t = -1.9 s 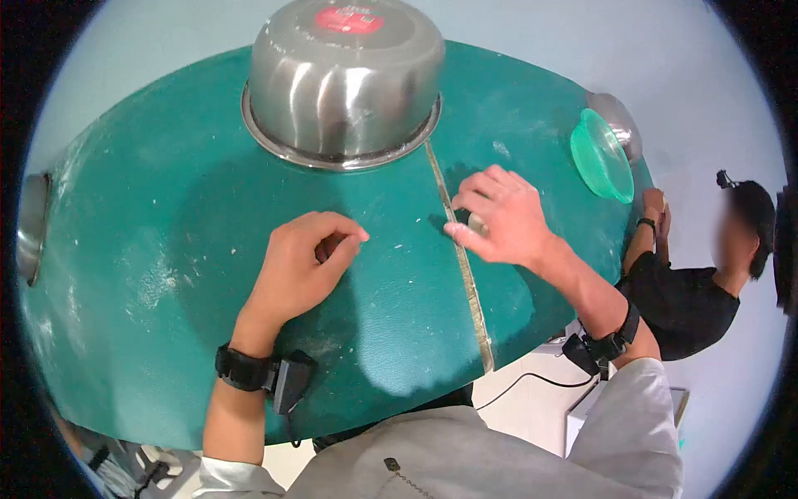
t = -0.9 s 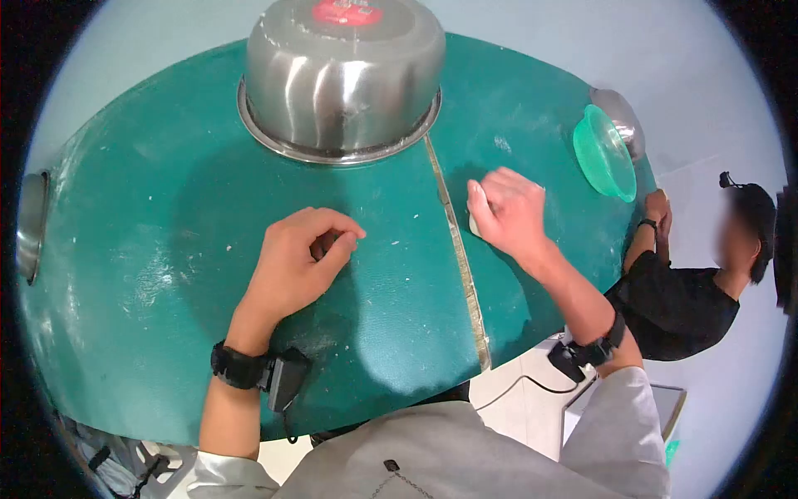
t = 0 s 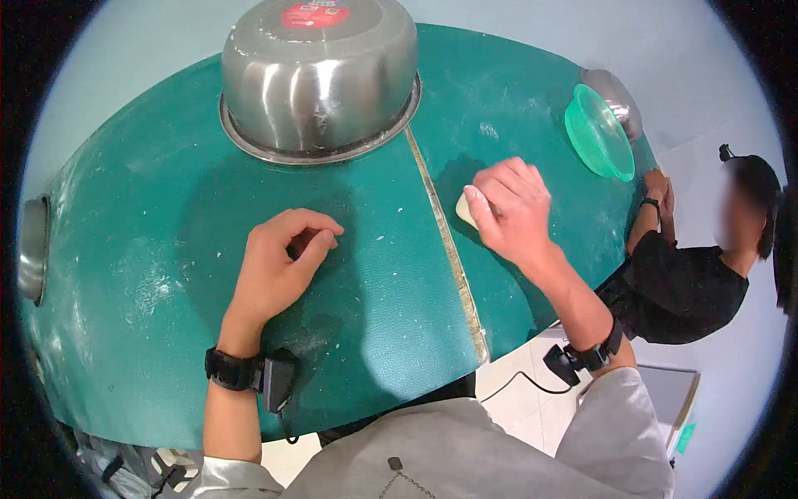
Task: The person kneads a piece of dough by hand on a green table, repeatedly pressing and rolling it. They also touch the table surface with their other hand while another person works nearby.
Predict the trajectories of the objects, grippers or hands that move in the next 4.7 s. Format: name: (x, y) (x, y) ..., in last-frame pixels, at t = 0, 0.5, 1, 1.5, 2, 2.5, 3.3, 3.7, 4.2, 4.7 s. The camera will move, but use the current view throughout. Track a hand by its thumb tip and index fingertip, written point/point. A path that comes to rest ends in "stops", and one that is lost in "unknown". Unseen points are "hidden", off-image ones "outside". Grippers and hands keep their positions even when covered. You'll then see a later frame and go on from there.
small white dough ball: (481, 208) (476, 141) (474, 179) (480, 147) (503, 226) (481, 182) (470, 194) (477, 191) (457, 208) (469, 169)
left hand: (328, 234)/(333, 233) (319, 224)/(329, 220) (319, 221)/(329, 220) (322, 225)/(331, 225) (324, 228)/(331, 226) (324, 230)/(332, 228) (325, 233)/(332, 230) stops
right hand: (476, 192)/(476, 195) (487, 88)/(478, 111) (454, 161)/(448, 155) (473, 109)/(468, 106) (503, 204)/(491, 192) (477, 123)/(475, 146) (435, 148)/(455, 168) (472, 158)/(460, 152) (421, 214)/(438, 196) (451, 127)/(454, 142)

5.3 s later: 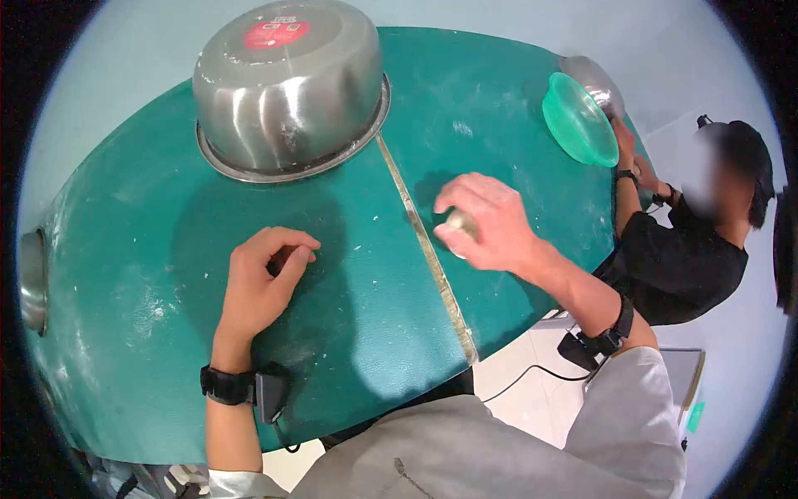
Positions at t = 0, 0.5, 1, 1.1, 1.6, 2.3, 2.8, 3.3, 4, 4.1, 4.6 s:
small white dough ball: (466, 226) (472, 203) (460, 232) (460, 225) (469, 208) (457, 187) (486, 205) (459, 170) (477, 205) (473, 191) (472, 208)
right hand: (431, 220)/(453, 214) (465, 142)/(452, 165) (434, 222)/(447, 217) (419, 216)/(439, 212) (461, 158)/(445, 170) (430, 140)/(439, 159) (511, 168)/(491, 174) (433, 125)/(439, 141) (476, 185)/(471, 182) (462, 168)/(465, 179) (455, 168)/(462, 181)

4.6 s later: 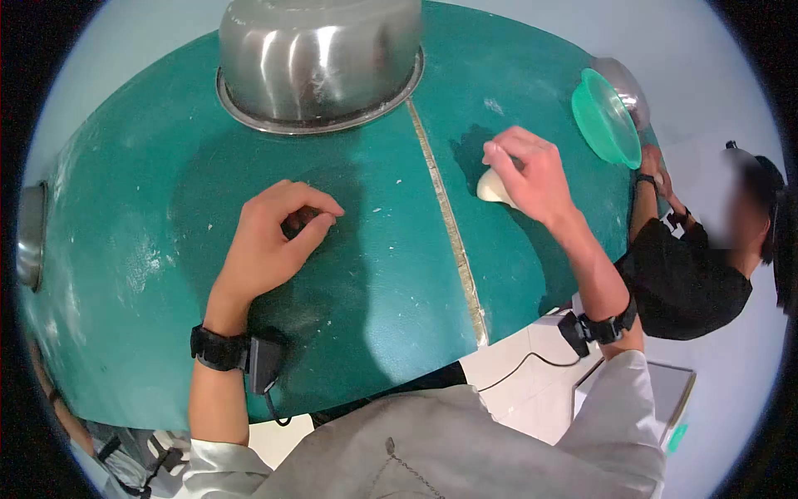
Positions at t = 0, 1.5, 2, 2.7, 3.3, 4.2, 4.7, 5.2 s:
small white dough ball: (500, 185) (489, 164) (506, 202) (490, 142) (496, 172) (503, 160) (492, 143) (510, 149)
right hand: (489, 140)/(492, 157) (466, 106)/(463, 129) (522, 166)/(500, 163) (478, 81)/(473, 103) (486, 154)/(474, 141) (521, 108)/(512, 126) (468, 86)/(468, 119) (533, 116)/(508, 112)

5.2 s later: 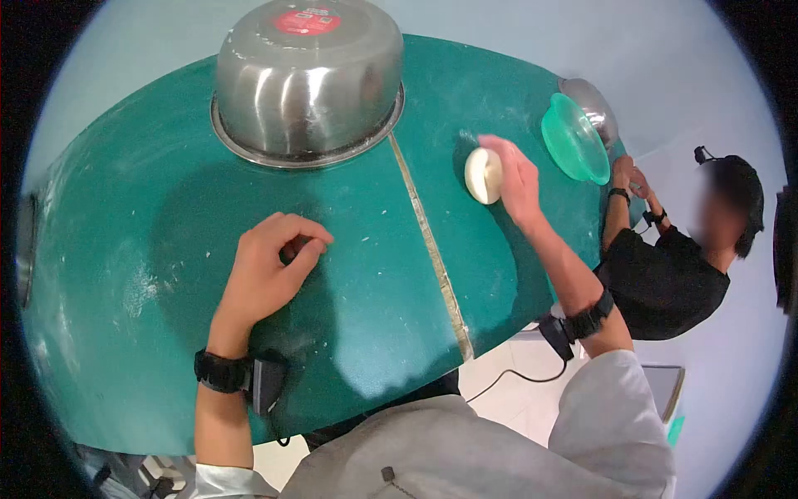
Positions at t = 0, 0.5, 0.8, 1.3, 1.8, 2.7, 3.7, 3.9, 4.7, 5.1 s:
small white dough ball: (485, 176) (469, 173) (485, 154) (505, 186) (481, 238) (490, 239) (492, 227) (479, 228) (495, 205) (468, 197)
left hand: (314, 244)/(319, 240) (322, 244)/(325, 237) (324, 247)/(328, 240) (320, 250)/(324, 241) (321, 250)/(326, 241) (323, 258)/(328, 247) (323, 262)/(327, 250) (324, 257)/(327, 247) stops
right hand: (505, 144)/(483, 142) (437, 145)/(453, 157) (493, 109)/(477, 128) (517, 148)/(516, 164) (446, 217)/(467, 225) (479, 213)/(475, 207) (491, 200)/(498, 206) (456, 218)/(472, 217) (505, 185)/(498, 178) (436, 181)/(443, 181)

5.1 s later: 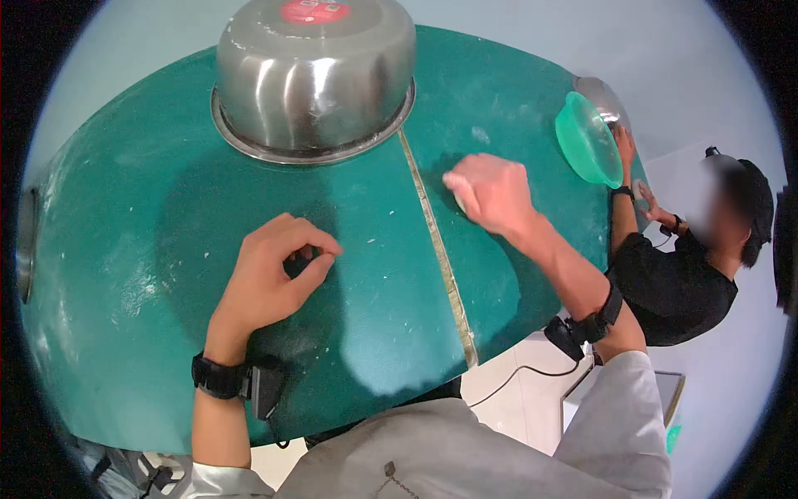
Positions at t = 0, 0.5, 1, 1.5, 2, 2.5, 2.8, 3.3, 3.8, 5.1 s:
small white dough ball: (479, 200) (497, 174) (494, 178) (481, 134) (498, 191) (493, 238) (484, 192) (505, 208) (486, 211) (492, 152)
right hand: (446, 181)/(453, 181) (500, 143)/(488, 146) (427, 196)/(444, 190) (490, 64)/(466, 92) (503, 106)/(483, 149) (468, 241)/(473, 226) (451, 140)/(469, 159) (527, 172)/(487, 165) (450, 173)/(465, 188) (496, 98)/(479, 120)

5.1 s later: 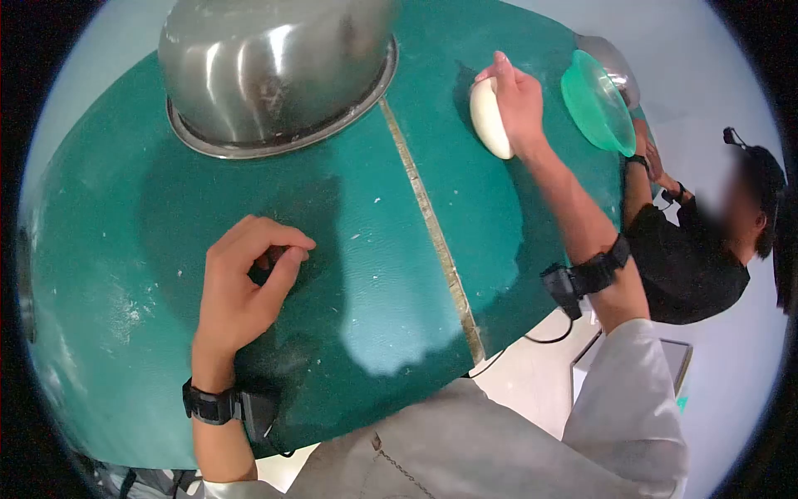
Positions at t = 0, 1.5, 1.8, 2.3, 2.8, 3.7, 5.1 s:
small white dough ball: (494, 119) (509, 164) (508, 224) (479, 121) (514, 167) (518, 144) (514, 154)
left hand: (294, 251)/(302, 243) (295, 259)/(303, 251) (295, 259)/(301, 251) (309, 268)/(315, 257) (300, 263)/(306, 254) (303, 275)/(309, 264) (303, 272)/(304, 263)
right hand: (495, 57)/(477, 82) (496, 117)/(487, 134) (504, 239)/(490, 214) (461, 72)/(462, 88) (527, 120)/(514, 123) (539, 120)/(523, 108) (511, 125)/(504, 117)

